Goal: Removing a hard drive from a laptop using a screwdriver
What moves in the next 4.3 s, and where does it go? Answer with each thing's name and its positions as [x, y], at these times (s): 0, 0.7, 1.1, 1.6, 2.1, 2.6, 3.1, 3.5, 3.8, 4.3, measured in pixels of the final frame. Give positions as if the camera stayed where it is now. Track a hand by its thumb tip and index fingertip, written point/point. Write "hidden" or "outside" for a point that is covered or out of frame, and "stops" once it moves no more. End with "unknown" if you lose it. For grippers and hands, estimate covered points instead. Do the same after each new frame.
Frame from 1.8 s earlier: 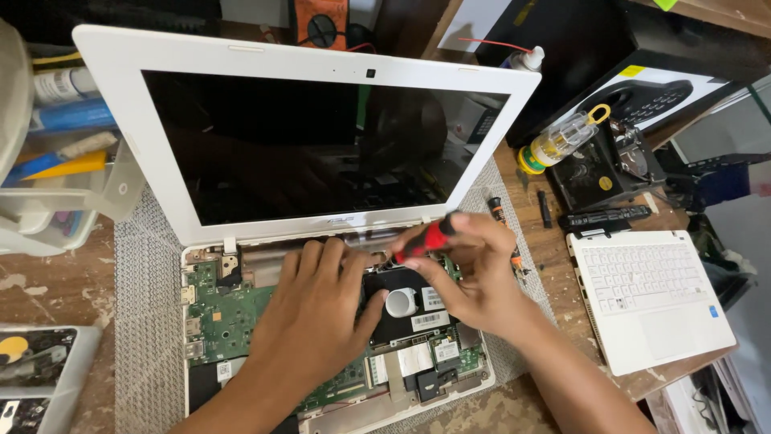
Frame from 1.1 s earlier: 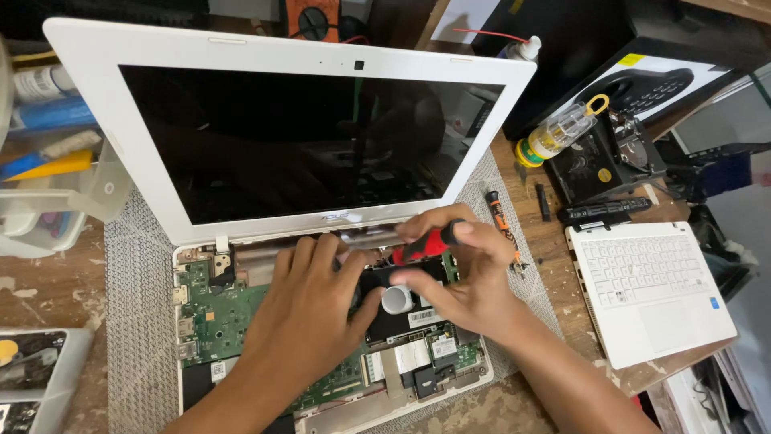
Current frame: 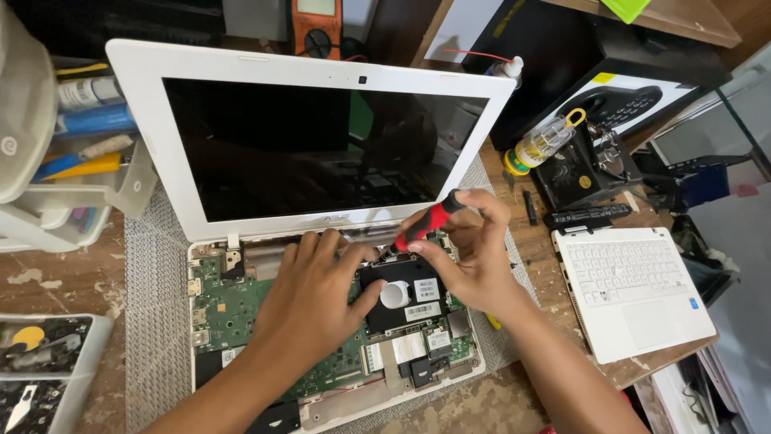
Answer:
red and black screwdriver: [425, 224] [423, 238] [420, 242] [425, 235] [431, 230] [430, 234] [431, 231] [425, 245] stops
right hand: [416, 248]/[455, 205] [402, 267]/[455, 223] [403, 267]/[449, 228] [408, 259]/[456, 220] [411, 256]/[465, 215] [410, 256]/[463, 220] [411, 253]/[464, 216] [410, 262]/[459, 232] [416, 255]/[454, 222] [419, 259]/[456, 224]

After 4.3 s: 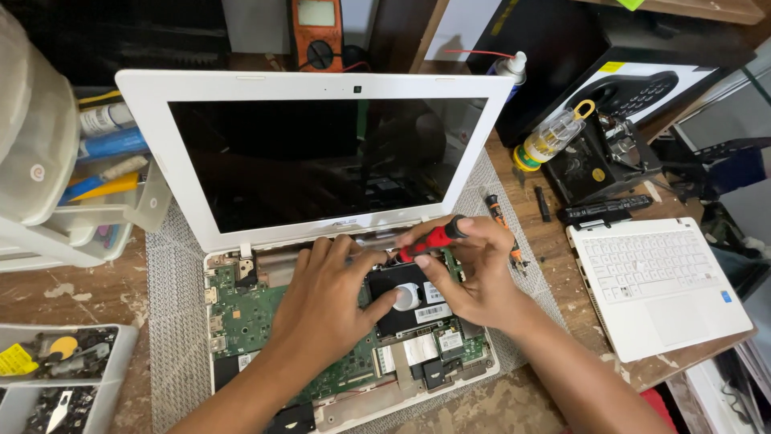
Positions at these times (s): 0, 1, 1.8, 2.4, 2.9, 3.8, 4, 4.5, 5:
right hand: [424, 262]/[456, 227] [428, 260]/[460, 224] [425, 254]/[468, 220] [424, 254]/[467, 216] [422, 255]/[466, 219] [416, 267]/[462, 231] [423, 258]/[467, 223] [415, 263]/[462, 229] [413, 274]/[458, 246]

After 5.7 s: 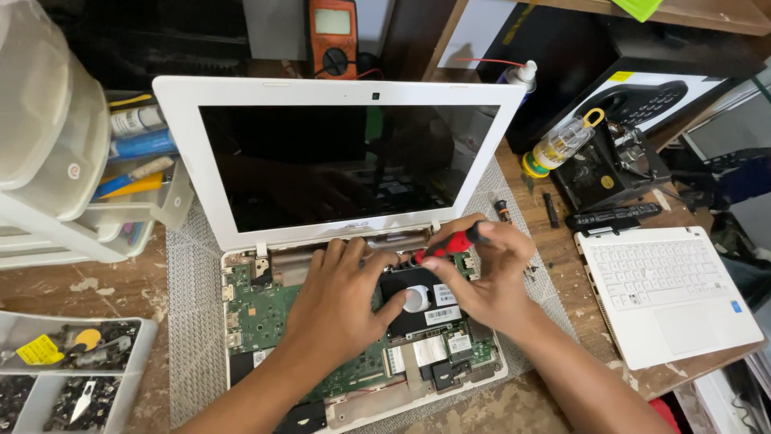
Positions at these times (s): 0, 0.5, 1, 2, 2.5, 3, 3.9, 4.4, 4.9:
red and black screwdriver: [443, 246] [446, 241] [443, 247] [442, 251] [440, 248] [408, 245] [429, 247] [434, 252] [433, 252]
right hand: [428, 264]/[480, 231] [434, 261]/[481, 225] [431, 269]/[481, 232] [427, 275]/[470, 239] [430, 270]/[471, 234] [401, 272]/[414, 228] [428, 264]/[448, 229] stops

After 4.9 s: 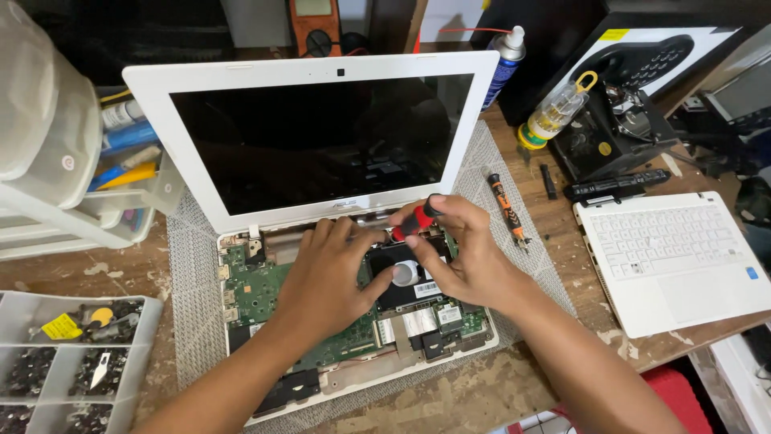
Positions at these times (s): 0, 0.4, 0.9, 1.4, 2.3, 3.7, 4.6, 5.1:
red and black screwdriver: [412, 223] [414, 214] [412, 220] [414, 222] [417, 212] [417, 211] [421, 207] [419, 214]
right hand: [407, 240]/[426, 200] [414, 234]/[439, 190] [413, 234]/[433, 189] [412, 240]/[437, 196] [415, 231]/[445, 182] [411, 233]/[442, 181] [412, 230]/[448, 168] [412, 234]/[436, 178]

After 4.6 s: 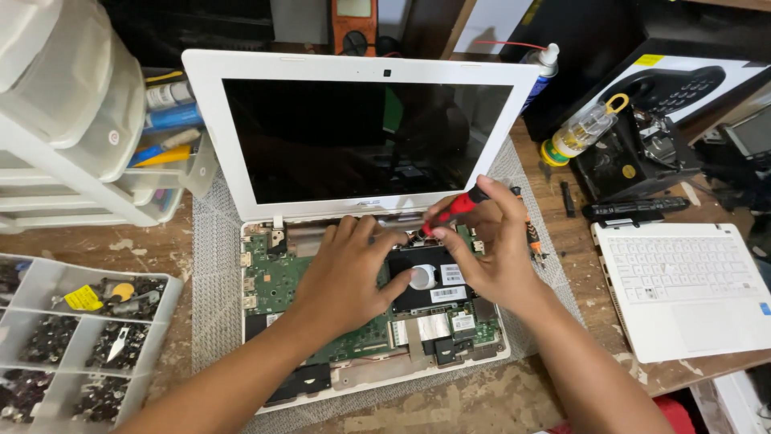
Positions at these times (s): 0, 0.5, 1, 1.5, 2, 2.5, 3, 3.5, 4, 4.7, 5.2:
red and black screwdriver: [449, 213] [447, 219] [448, 220] [447, 225] [522, 180] [506, 181] [459, 210] [464, 210] [475, 198] [458, 212] [468, 202]
left hand: [408, 278]/[405, 242] [406, 277]/[401, 243] [407, 278]/[402, 243] [408, 276]/[404, 242] [412, 269]/[400, 225] [395, 263]/[402, 240] [396, 264]/[397, 242] [405, 279]/[406, 253] [406, 277]/[404, 268] stops
right hand: [437, 235]/[482, 177] [436, 239]/[469, 185] [440, 238]/[472, 181] [428, 242]/[462, 186] [513, 188]/[585, 127] [493, 190]/[553, 132] [448, 228]/[483, 171] [452, 229]/[493, 179] [462, 220]/[509, 163] [456, 236]/[497, 182] [465, 223]/[509, 171]

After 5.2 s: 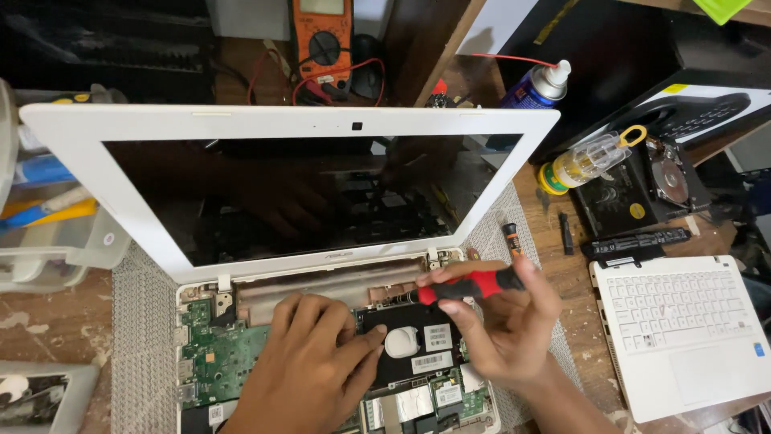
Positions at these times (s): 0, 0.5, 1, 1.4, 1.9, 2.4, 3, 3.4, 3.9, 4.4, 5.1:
red and black screwdriver: [458, 288] [465, 275] [449, 274] [447, 270] [427, 284] [413, 313] [389, 301] [395, 298] [392, 303] [401, 311] [391, 312]
left hand: [380, 346]/[379, 333] [384, 354]/[374, 324] [376, 358]/[385, 315] [371, 346]/[373, 323] [376, 356]/[380, 346] [391, 392]/[400, 389] [382, 377]/[375, 340] [378, 370]/[371, 334] [387, 376]/[373, 340] [372, 368]/[385, 352] [369, 352]/[371, 324]
right hand: [452, 304]/[514, 264] [455, 291]/[520, 217] [445, 277]/[493, 230] [449, 268]/[492, 222] [430, 285]/[465, 227] [420, 314]/[422, 256] [393, 349]/[395, 336] [409, 370]/[385, 366] [394, 370]/[388, 361] [506, 307]/[494, 312] [538, 279]/[523, 285]

